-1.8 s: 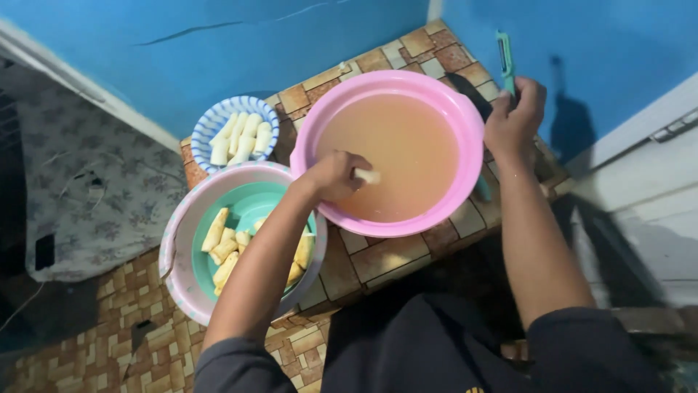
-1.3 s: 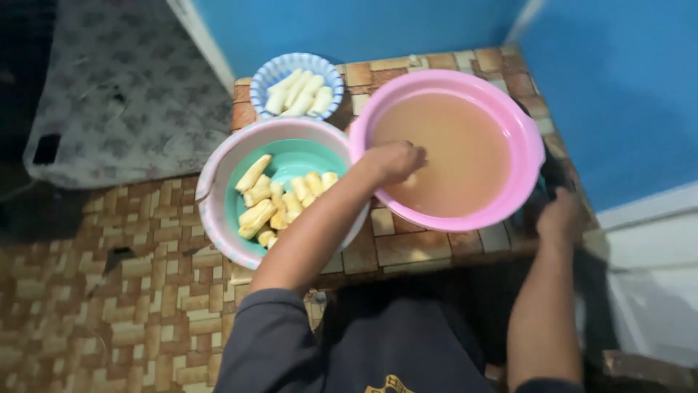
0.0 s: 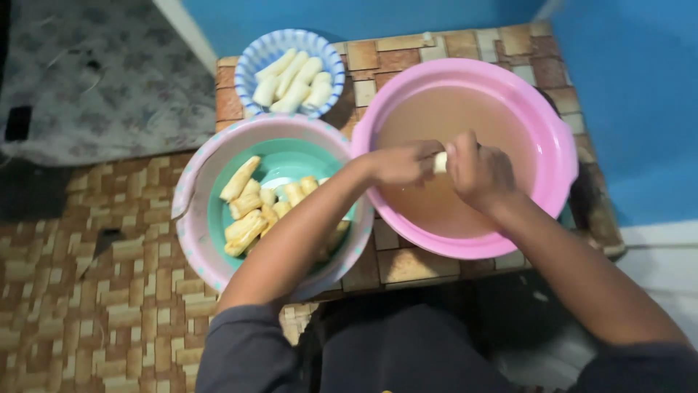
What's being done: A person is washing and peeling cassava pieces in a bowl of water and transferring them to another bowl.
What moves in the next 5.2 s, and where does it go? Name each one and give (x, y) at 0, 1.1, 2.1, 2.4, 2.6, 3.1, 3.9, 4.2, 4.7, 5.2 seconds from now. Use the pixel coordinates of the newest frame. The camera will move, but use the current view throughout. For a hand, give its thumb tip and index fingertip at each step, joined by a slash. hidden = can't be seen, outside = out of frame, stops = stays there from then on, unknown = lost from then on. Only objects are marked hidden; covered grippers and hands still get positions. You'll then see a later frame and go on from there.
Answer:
peeled white cassava piece: (440, 163) (445, 158) (428, 162) (452, 155) (415, 108) (281, 57) stops
yellowish cassava piece: (245, 204) (245, 204) (245, 204) (245, 204) (245, 204) (245, 204) (245, 204) (245, 204) (247, 215) (371, 167)
left hand: (434, 162)/(441, 165) (437, 156)/(429, 164) (422, 160)/(416, 166) (441, 143)/(449, 121) (408, 122)/(404, 102) (266, 62)/(266, 58) (235, 69)/(255, 66) (232, 142)/(250, 137) (239, 222)/(238, 209) (367, 180)/(386, 161)
right hand: (449, 150)/(462, 153) (459, 147)/(459, 153) (430, 166)/(439, 154) (467, 127)/(446, 136) (478, 94)/(473, 88) (554, 113)/(555, 114) (545, 120)/(544, 123) (548, 116)/(551, 121) (545, 118)/(546, 120) (545, 123)/(546, 123)

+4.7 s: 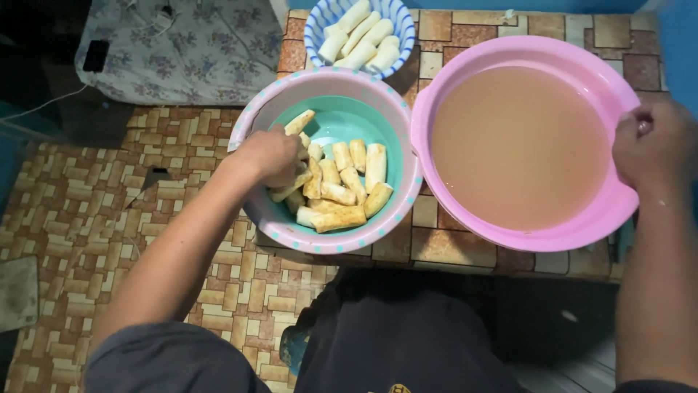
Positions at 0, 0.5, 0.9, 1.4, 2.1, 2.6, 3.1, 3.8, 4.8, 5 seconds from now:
yellowish cassava piece: (294, 164) (434, 135) (462, 137) (491, 139) (484, 143) (477, 147) (482, 149) (487, 152) (492, 141) (492, 143)
left hand: (289, 166)/(289, 154) (427, 143)/(450, 127) (459, 169)/(477, 156) (481, 142)/(478, 131) (474, 153)/(475, 145) (466, 163)/(471, 149) (471, 154)/(469, 139) (490, 165)/(471, 153) (497, 160)/(476, 150) (487, 153)/(484, 133)
right hand: (632, 117)/(632, 120) (633, 121)/(633, 121) (626, 120)/(630, 123) (504, 163)/(507, 145) (498, 150)/(505, 146) (501, 154)/(500, 148) (493, 156)/(500, 147) (499, 138)/(507, 141) (505, 131)/(512, 135) (514, 117)/(514, 148)

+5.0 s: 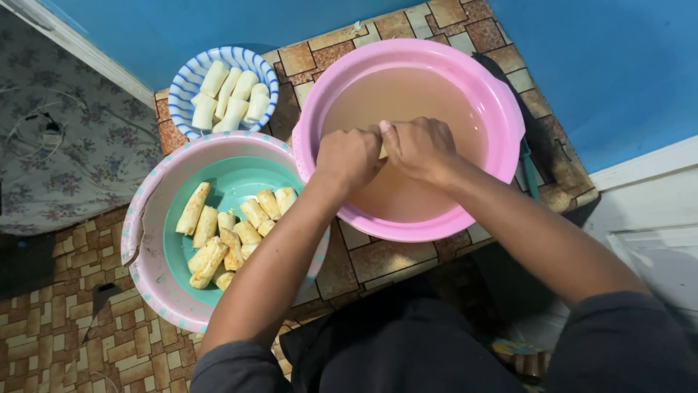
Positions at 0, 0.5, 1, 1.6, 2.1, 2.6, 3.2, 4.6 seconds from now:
yellowish cassava piece: (382, 150) (385, 146) (377, 143) (377, 141) (377, 153) (386, 142) (389, 136) (382, 154)
left hand: (381, 161)/(371, 143) (382, 148)/(373, 148) (381, 159)/(377, 163) (381, 158)/(383, 163) (385, 165)/(370, 159) (370, 140)/(371, 134) (369, 140)/(372, 137) (386, 167)/(379, 176)
right hand: (382, 123)/(401, 147) (387, 134)/(405, 140) (373, 145)/(389, 133) (372, 146)/(387, 134) (375, 142)/(385, 133) (390, 119)/(387, 116) (394, 119)/(386, 111) (383, 155)/(399, 148)

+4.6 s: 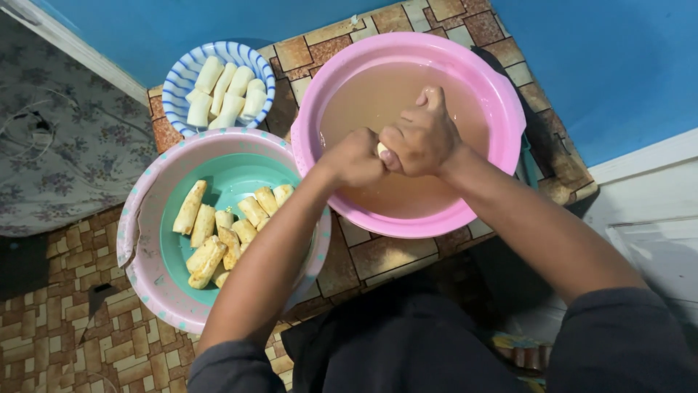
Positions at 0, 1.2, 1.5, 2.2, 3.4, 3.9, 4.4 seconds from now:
yellowish cassava piece: (382, 150) (383, 152) (386, 151) (389, 123) (377, 132) (364, 131) (370, 141)
left hand: (386, 163)/(379, 172) (388, 164)/(372, 147) (371, 155)/(372, 132) (391, 145)/(385, 128) (383, 151)/(368, 134) (376, 121)/(372, 130) (383, 143)/(373, 140)
right hand: (383, 151)/(399, 143) (378, 142)/(383, 134) (386, 170)/(378, 131) (382, 122)/(385, 118) (404, 114)/(397, 104) (398, 119)/(407, 128) (418, 135)/(408, 129)

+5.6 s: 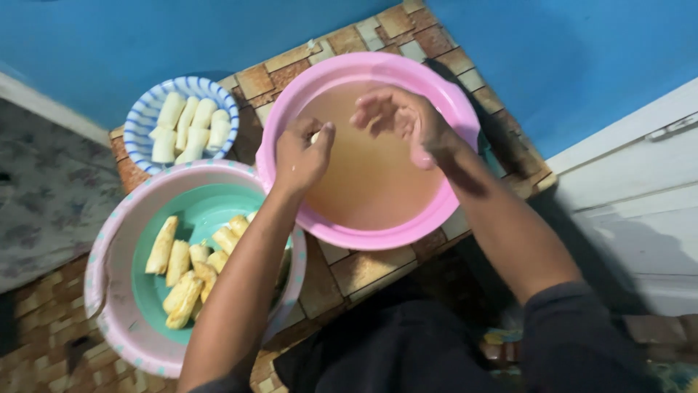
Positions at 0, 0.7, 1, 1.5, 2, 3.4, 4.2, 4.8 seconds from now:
yellowish cassava piece: (316, 138) (316, 135) (314, 131) (335, 140) hidden hidden (345, 155) (348, 163)
left hand: (330, 124)/(327, 135) (308, 111)/(323, 126) (322, 133)/(325, 131) (349, 143)/(344, 129) (343, 175)/(338, 168) (347, 165)/(334, 154) (356, 154)/(344, 153) (355, 170)/(347, 161)
right hand: (439, 174)/(360, 99) (421, 87)/(348, 107) (386, 90)/(400, 127) (380, 134)/(364, 116) (362, 135)/(364, 129) (364, 136)/(366, 128) (369, 124)/(361, 113) (353, 151)/(359, 131)

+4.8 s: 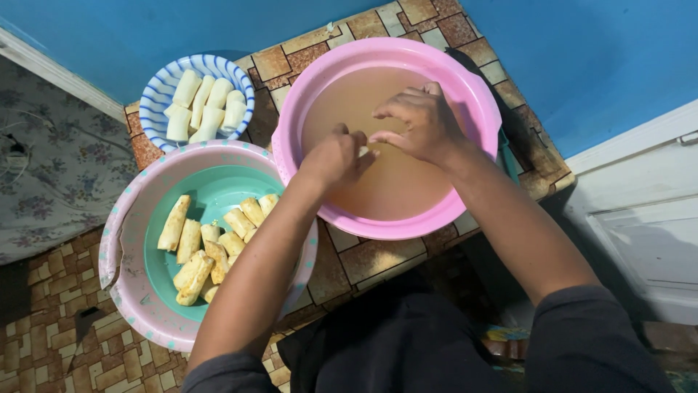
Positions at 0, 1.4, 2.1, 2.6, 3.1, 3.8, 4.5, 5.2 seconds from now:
yellowish cassava piece: (362, 151) (377, 139) (369, 131) (368, 131) (369, 128) (365, 138) (377, 128) (386, 149)
left hand: (369, 158)/(362, 149) (378, 152)/(365, 132) (378, 145)/(365, 124) (383, 145)/(372, 128) (385, 143)/(372, 127) (361, 148)/(363, 130) (373, 148)/(369, 121) (384, 142)/(371, 135)
right hand: (370, 139)/(377, 118) (374, 116)/(387, 129) (373, 132)/(372, 111) (375, 131)/(377, 123) (378, 131)/(370, 120) (375, 125)/(380, 133) (369, 135)/(377, 119) (376, 102)/(382, 153)

